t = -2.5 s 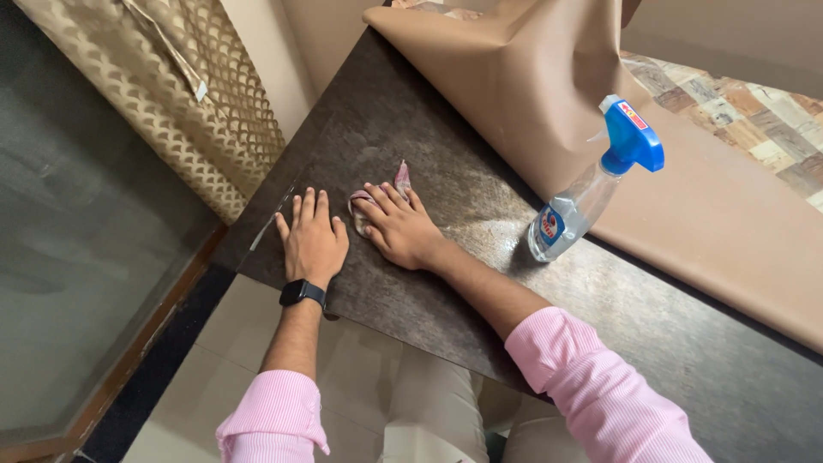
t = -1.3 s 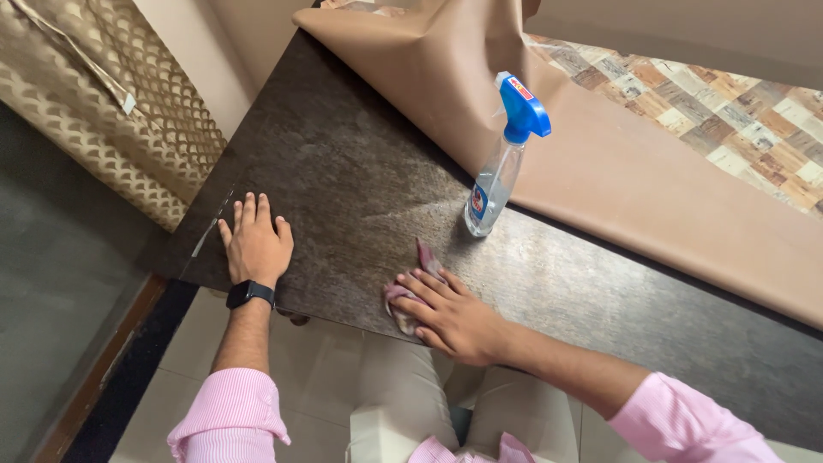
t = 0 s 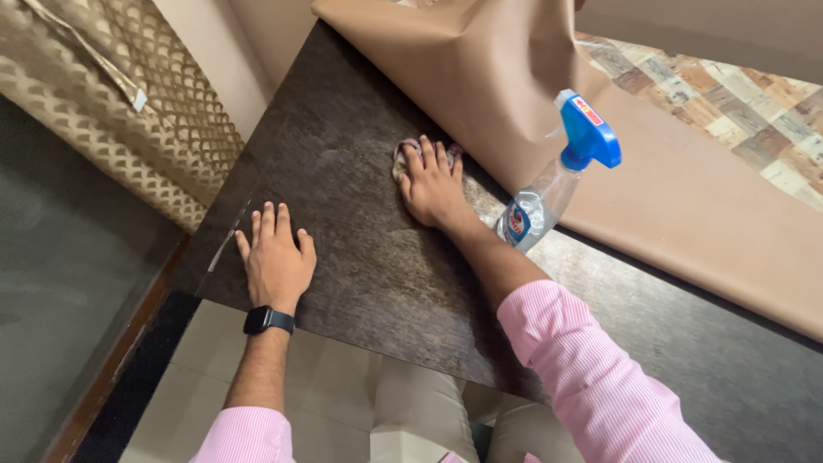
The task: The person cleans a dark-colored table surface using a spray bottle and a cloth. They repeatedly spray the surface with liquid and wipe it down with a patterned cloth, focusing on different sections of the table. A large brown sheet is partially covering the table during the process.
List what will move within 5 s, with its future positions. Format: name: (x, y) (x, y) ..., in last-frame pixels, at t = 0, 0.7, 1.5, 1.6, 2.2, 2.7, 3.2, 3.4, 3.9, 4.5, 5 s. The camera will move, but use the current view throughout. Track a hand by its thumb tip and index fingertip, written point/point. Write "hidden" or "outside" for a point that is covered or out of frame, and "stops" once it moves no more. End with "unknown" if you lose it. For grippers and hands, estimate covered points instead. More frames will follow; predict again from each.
clear spray bottle with blue trigger: (553, 188) (553, 188) (553, 188) (553, 188) (553, 188) (553, 188) (553, 188) (553, 188) (553, 188) (627, 249) (756, 348)
pink patterned cloth: (419, 159) (418, 159) (466, 249) (477, 269) (508, 314) (494, 294) (443, 246) stops
left hand: (300, 232)/(281, 206) (301, 235)/(280, 209) (339, 238)/(319, 216) (386, 245)/(366, 219) (489, 278)/(479, 241) (489, 280)/(483, 244) (453, 251)/(446, 223) (456, 254)/(441, 220) (484, 280)/(450, 232) (476, 276)/(457, 233) (475, 276)/(455, 235)
right hand: (402, 179)/(410, 143) (404, 175)/(415, 142) (455, 280)/(455, 242) (469, 304)/(464, 263) (511, 356)/(498, 312) (475, 334)/(472, 291) (421, 295)/(417, 248) (439, 295)/(432, 254) (536, 180)/(594, 116) (599, 195)/(587, 186) (667, 301)/(681, 305)

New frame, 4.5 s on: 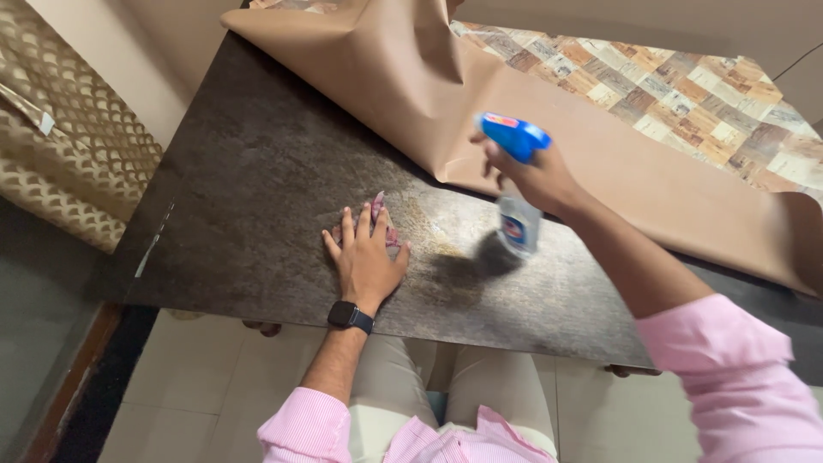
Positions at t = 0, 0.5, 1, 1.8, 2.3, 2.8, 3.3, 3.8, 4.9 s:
clear spray bottle with blue trigger: (518, 193) (633, 258) (592, 254) (612, 290) (612, 297) (651, 300) (650, 302) (660, 322) (642, 320)
right hand: (485, 149)/(477, 144) (560, 232)/(575, 236) (529, 235)/(546, 235) (563, 277)/(571, 269) (562, 285)/(559, 274) (586, 284)/(590, 270) (584, 286)/(604, 283) (601, 312)/(606, 303) (590, 304)/(600, 301)

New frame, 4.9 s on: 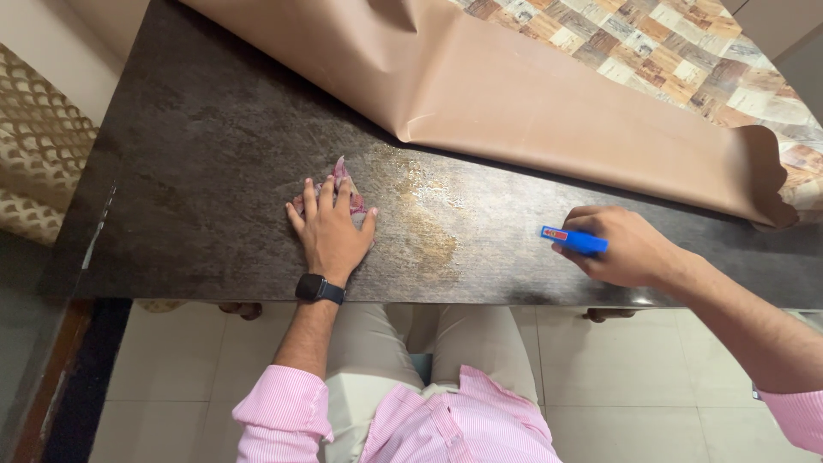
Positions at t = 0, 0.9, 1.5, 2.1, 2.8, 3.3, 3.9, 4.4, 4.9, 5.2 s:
clear spray bottle with blue trigger: (607, 262) (605, 268) (610, 265) (641, 279) (615, 237) (614, 222) (605, 84) (511, 40) (505, 38) (517, 37)
right hand: (557, 252)/(567, 248) (560, 261)/(567, 255) (557, 258)/(559, 251) (578, 292)/(571, 282) (546, 231)/(554, 229) (573, 199)/(577, 197) outside/(618, 8) outside outside (476, 70)/(515, 20)

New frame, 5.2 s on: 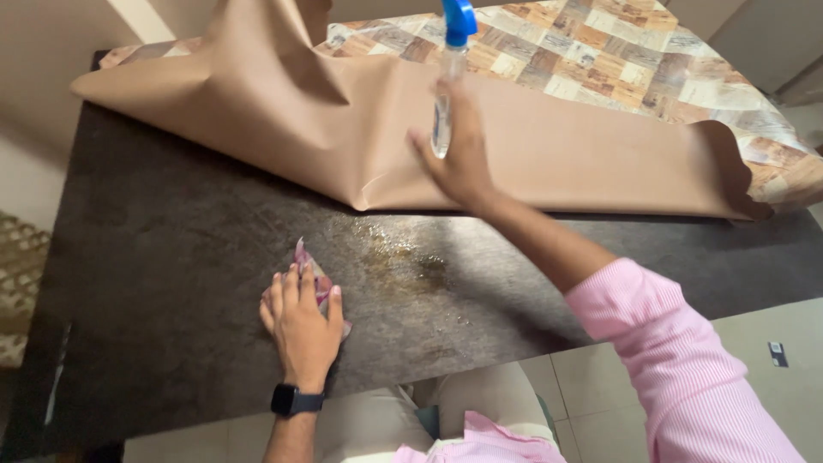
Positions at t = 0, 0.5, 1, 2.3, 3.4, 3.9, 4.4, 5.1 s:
pink patterned cloth: (306, 280) (327, 282) (376, 300) (368, 243) (407, 286) (437, 286) (412, 257) (389, 242)
left hand: (336, 292)/(307, 267) (316, 305)/(300, 269) (374, 335)/(367, 287) (366, 321)/(346, 281) stops
right hand: (415, 136)/(443, 83) (337, 337)/(321, 289) (390, 342)/(372, 301) (371, 265)/(368, 227) (413, 314)/(405, 276) (441, 309)/(436, 271) (425, 280)/(409, 247) (399, 261)/(384, 229)

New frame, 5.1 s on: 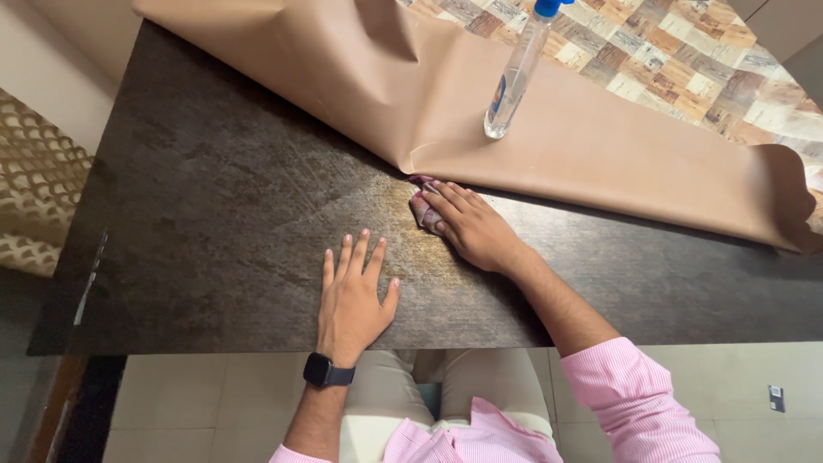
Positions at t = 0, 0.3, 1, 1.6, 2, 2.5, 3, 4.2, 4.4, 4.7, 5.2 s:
pink patterned cloth: (430, 206) (440, 230) (459, 295) (406, 242) (377, 196) (365, 183) (386, 230) (469, 234) (471, 211) (464, 204) (447, 178)
left hand: (395, 281)/(381, 238) (394, 281)/(379, 239) (392, 280)/(379, 238) (394, 278)/(366, 235) (395, 277)/(368, 236) (392, 274)/(363, 235) (387, 269)/(355, 232) (390, 276)/(361, 238) stops
right hand: (437, 226)/(426, 192) (451, 256)/(437, 219) (468, 330)/(451, 290) (411, 265)/(398, 228) (379, 218)/(369, 184) (370, 209)/(362, 172) (394, 262)/(380, 224) (476, 259)/(475, 218) (476, 234)/(474, 195) (470, 221)/(470, 183) (449, 183)/(456, 173)

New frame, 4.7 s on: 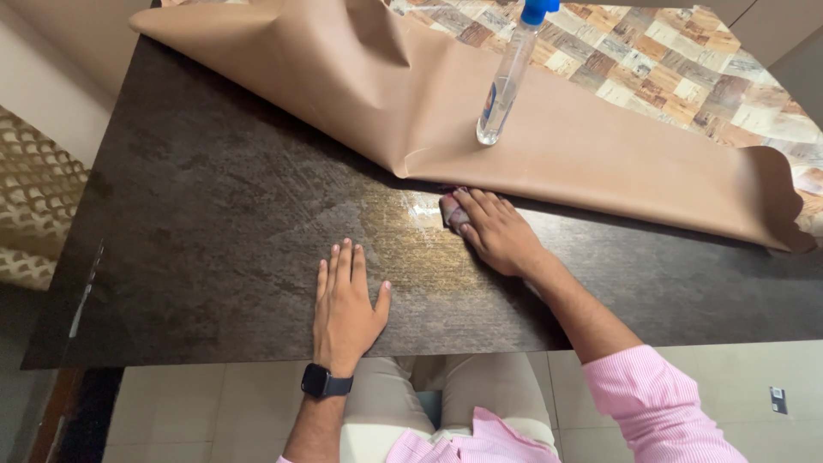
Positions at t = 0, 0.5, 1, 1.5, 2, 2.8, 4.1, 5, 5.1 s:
pink patterned cloth: (457, 211) (439, 186) (442, 210) (456, 278) (441, 290) (346, 238) (426, 312) (458, 226) (457, 221)
left hand: (385, 285)/(355, 245) (384, 284)/(354, 247) (383, 283)/(354, 246) (381, 279)/(355, 245) (380, 277)/(355, 242) (373, 271)/(336, 238) (377, 275)/(344, 242) (385, 284)/(353, 248) (385, 285)/(353, 248)
right hand: (463, 227)/(462, 190) (441, 190)/(448, 181) (445, 226)/(444, 188) (464, 309)/(451, 266) (447, 324)/(430, 284) (356, 281)/(338, 239) (436, 345)/(427, 302) (462, 252)/(461, 213) (462, 246)/(460, 207)

